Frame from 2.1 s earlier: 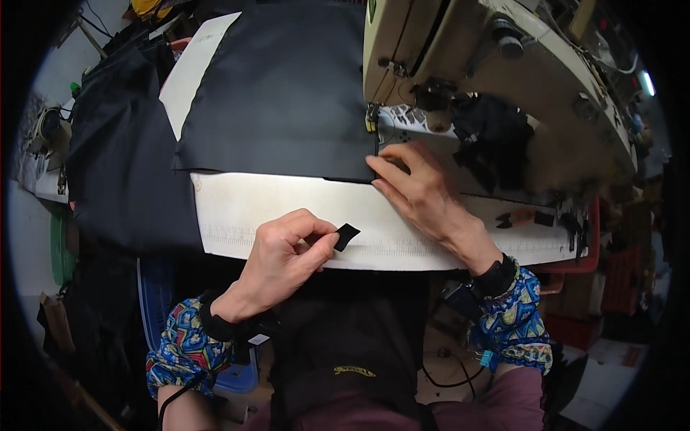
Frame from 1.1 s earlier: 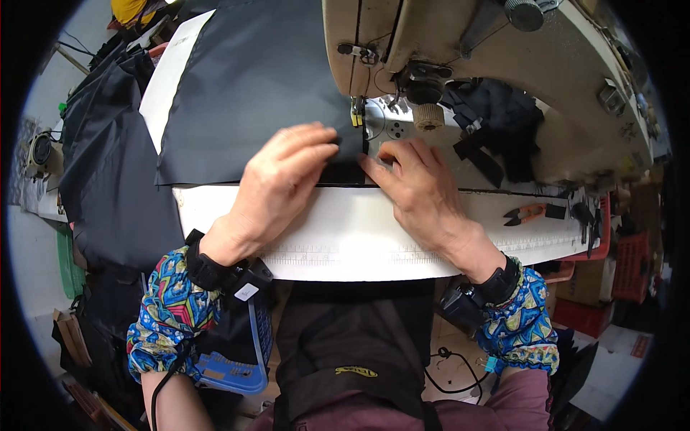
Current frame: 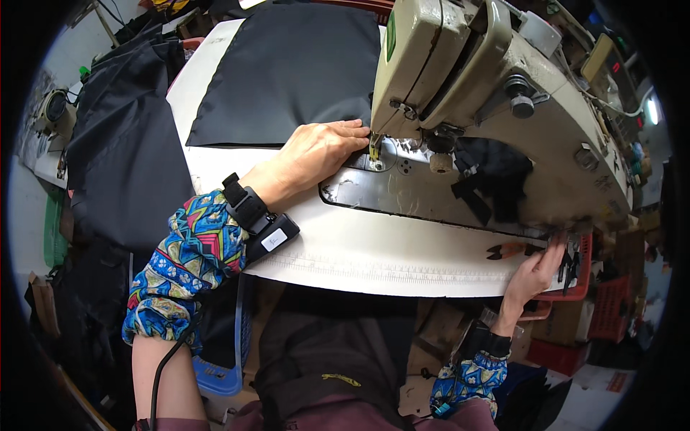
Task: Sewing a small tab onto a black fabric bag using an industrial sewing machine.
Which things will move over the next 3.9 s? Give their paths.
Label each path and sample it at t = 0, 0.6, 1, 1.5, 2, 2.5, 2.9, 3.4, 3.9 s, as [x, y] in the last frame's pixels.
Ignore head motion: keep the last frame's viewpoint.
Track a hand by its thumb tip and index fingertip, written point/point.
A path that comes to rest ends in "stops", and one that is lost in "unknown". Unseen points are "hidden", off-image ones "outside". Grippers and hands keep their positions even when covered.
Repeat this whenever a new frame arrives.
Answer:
black fabric bag: [289, 78] [327, 51] [300, 15] stops
hemmed black fabric panel: [132, 178] [132, 178] [158, 185] [244, 211] [272, 204] [303, 197] [285, 100] [259, 141] [251, 165]
plain black fabric panel: hidden hidden [101, 116] [98, 140] [90, 161] [164, 194] [245, 241] [246, 271] [275, 256]
left hand: [349, 150]/[365, 141] [310, 127]/[334, 107] [206, 205]/[193, 175] [131, 148]/[124, 143] [107, 131]/[106, 132] [87, 245]/[86, 233] [247, 274]/[253, 240] [294, 194]/[294, 177] [319, 208]/[322, 194]
right hand: [543, 254]/[556, 232] [525, 257]/[537, 232] [469, 251]/[469, 230] [354, 281]/[318, 257] unknown

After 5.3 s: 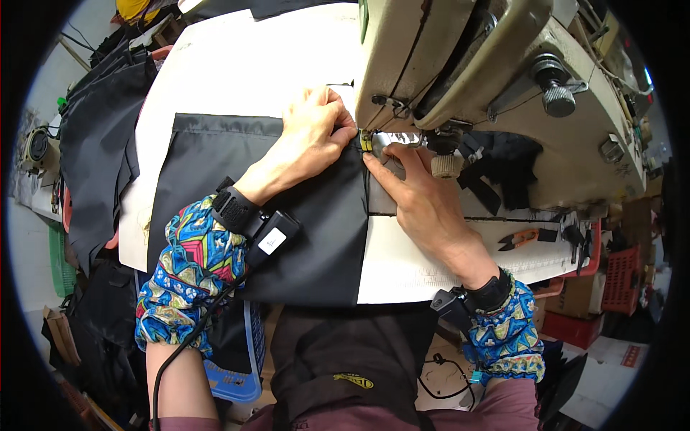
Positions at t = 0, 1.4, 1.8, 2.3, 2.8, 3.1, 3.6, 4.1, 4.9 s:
hemmed black fabric panel: [248, 125] [266, 118] [270, 123] [263, 131] [267, 101] [272, 78] [273, 38] [256, 31] [256, 31]
plain black fabric panel: [286, 210] [264, 234] [272, 256] [268, 267] [264, 229] [267, 207] [258, 174] stops
left hand: [347, 134]/[342, 132] [339, 378]/[340, 337] [317, 378]/[333, 369] [318, 396]/[325, 391] [345, 280]/[355, 251] [348, 261]/[358, 230] [326, 230]/[337, 209] [344, 361]/[349, 345] unknown
right hand: [400, 186]/[371, 158] [343, 343]/[337, 331] [334, 359]/[357, 366] [350, 385]/[339, 376] [348, 377]/[340, 368] [357, 354]/[348, 343] [365, 297]/[358, 286] [604, 226]/[602, 211] [634, 195]/[629, 182]

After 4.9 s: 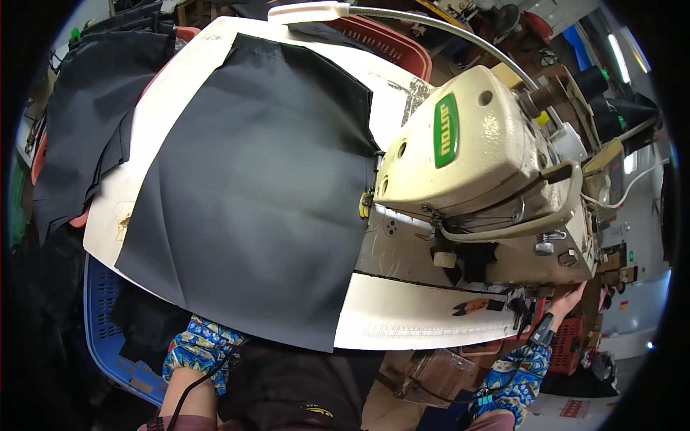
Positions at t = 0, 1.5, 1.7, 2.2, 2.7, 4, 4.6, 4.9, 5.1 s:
metal bobbin case with bobbin: hidden hidden [292, 359] [372, 380] [412, 363] [422, 364] [410, 359] [415, 371] [406, 366]
right hand: [587, 276]/[584, 264] [585, 290]/[583, 284] [467, 355]/[457, 347] [382, 381]/[367, 364] [415, 374]/[432, 358] [435, 366]/[434, 352] [427, 361]/[427, 360] [424, 357]/[426, 358] [434, 351]/[433, 354]

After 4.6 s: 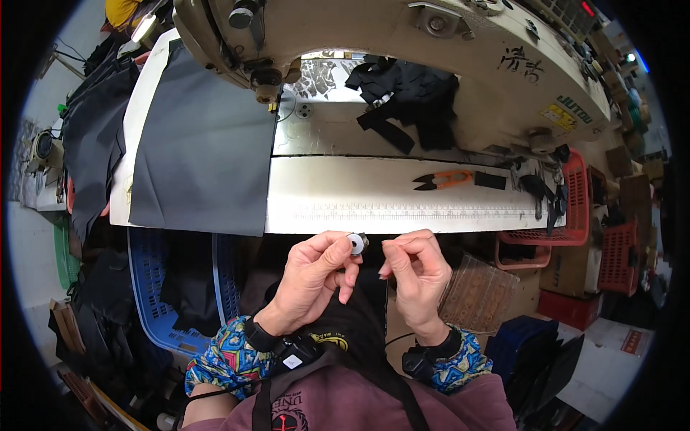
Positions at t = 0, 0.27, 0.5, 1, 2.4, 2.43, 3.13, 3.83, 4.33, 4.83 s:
metal bobbin case with bobbin: [357, 244] [371, 261] [359, 254] [306, 227] [297, 255] [298, 257] hidden hidden hidden hidden
left hand: [343, 238]/[360, 245] [359, 254]/[375, 265] [344, 248]/[360, 254] [299, 224]/[308, 229] [288, 255]/[299, 250] [289, 257]/[299, 251] [235, 240]/[239, 242] [289, 171]/[291, 174] [287, 175]/[289, 178] [278, 189]/[282, 188]
right hand: [385, 247]/[386, 247] [382, 244]/[385, 245] [393, 235]/[395, 240] [439, 205]/[441, 198] [381, 227]/[386, 195] [362, 244]/[364, 207] [356, 280]/[362, 278] [336, 199]/[341, 193] [338, 198]/[342, 192] [311, 202]/[312, 191]

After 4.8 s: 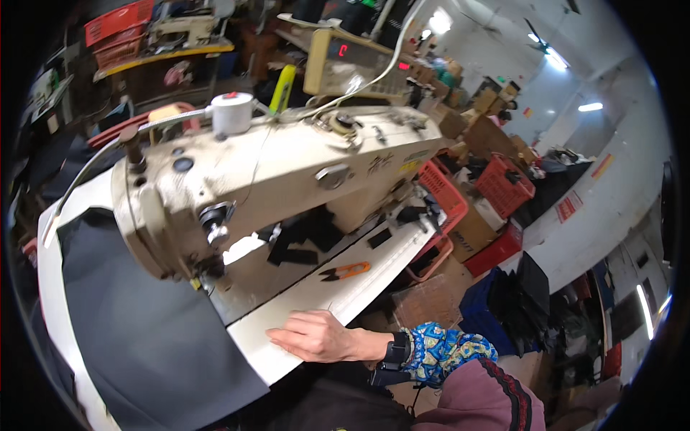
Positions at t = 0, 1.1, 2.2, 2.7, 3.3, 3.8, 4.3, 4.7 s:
hemmed black fabric panel: hidden [128, 262] [74, 291] [110, 320] [109, 321] [111, 313] [110, 290] [99, 287]
plain black fabric panel: [151, 329] [179, 379] [163, 360] [170, 367] [172, 363] [180, 360] [186, 346] [183, 353]
left hand: [224, 346]/[225, 343] [205, 364]/[184, 333] [150, 233]/[144, 229] [193, 299]/[178, 295] [183, 298]/[195, 276] [189, 279]/[184, 277] [182, 250]/[178, 247] [174, 262]/[171, 241]
right hand: [279, 342]/[275, 333] [255, 379]/[224, 357] [255, 394]/[226, 375] [235, 300]/[209, 287] [251, 286]/[235, 278] [250, 305]/[224, 301] [255, 301]/[223, 297] [262, 315]/[229, 308]

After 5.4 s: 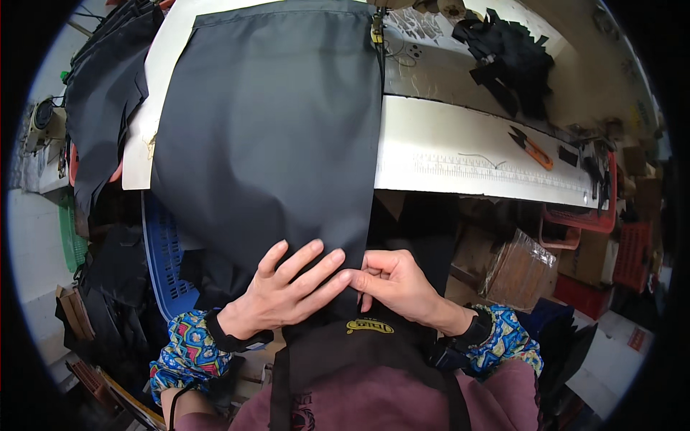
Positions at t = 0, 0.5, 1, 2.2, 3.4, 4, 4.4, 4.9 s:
hemmed black fabric panel: [286, 11] [285, 12] [275, 10] outside hidden hidden hidden hidden
plain black fabric panel: [275, 140] [274, 161] [262, 143] [266, 79] [283, 16] [278, 30] [278, 30] [276, 19]
small black fabric tab: hidden hidden hidden hidden [442, 125] [384, 204] [383, 196] [358, 163]
left hand: [326, 289]/[347, 271] [312, 309]/[329, 300] [346, 276]/[354, 242] [364, 129]/[373, 99] [332, 100]/[355, 81] [363, 214]/[370, 209] [363, 211]/[371, 202] [338, 173]/[341, 168]
right hand: [343, 273]/[357, 288] [342, 278]/[353, 289] [370, 303]/[359, 293] [383, 239]/[371, 226] [449, 151]/[447, 126] [389, 224]/[395, 208] [388, 207]/[393, 203] [399, 101]/[394, 86]

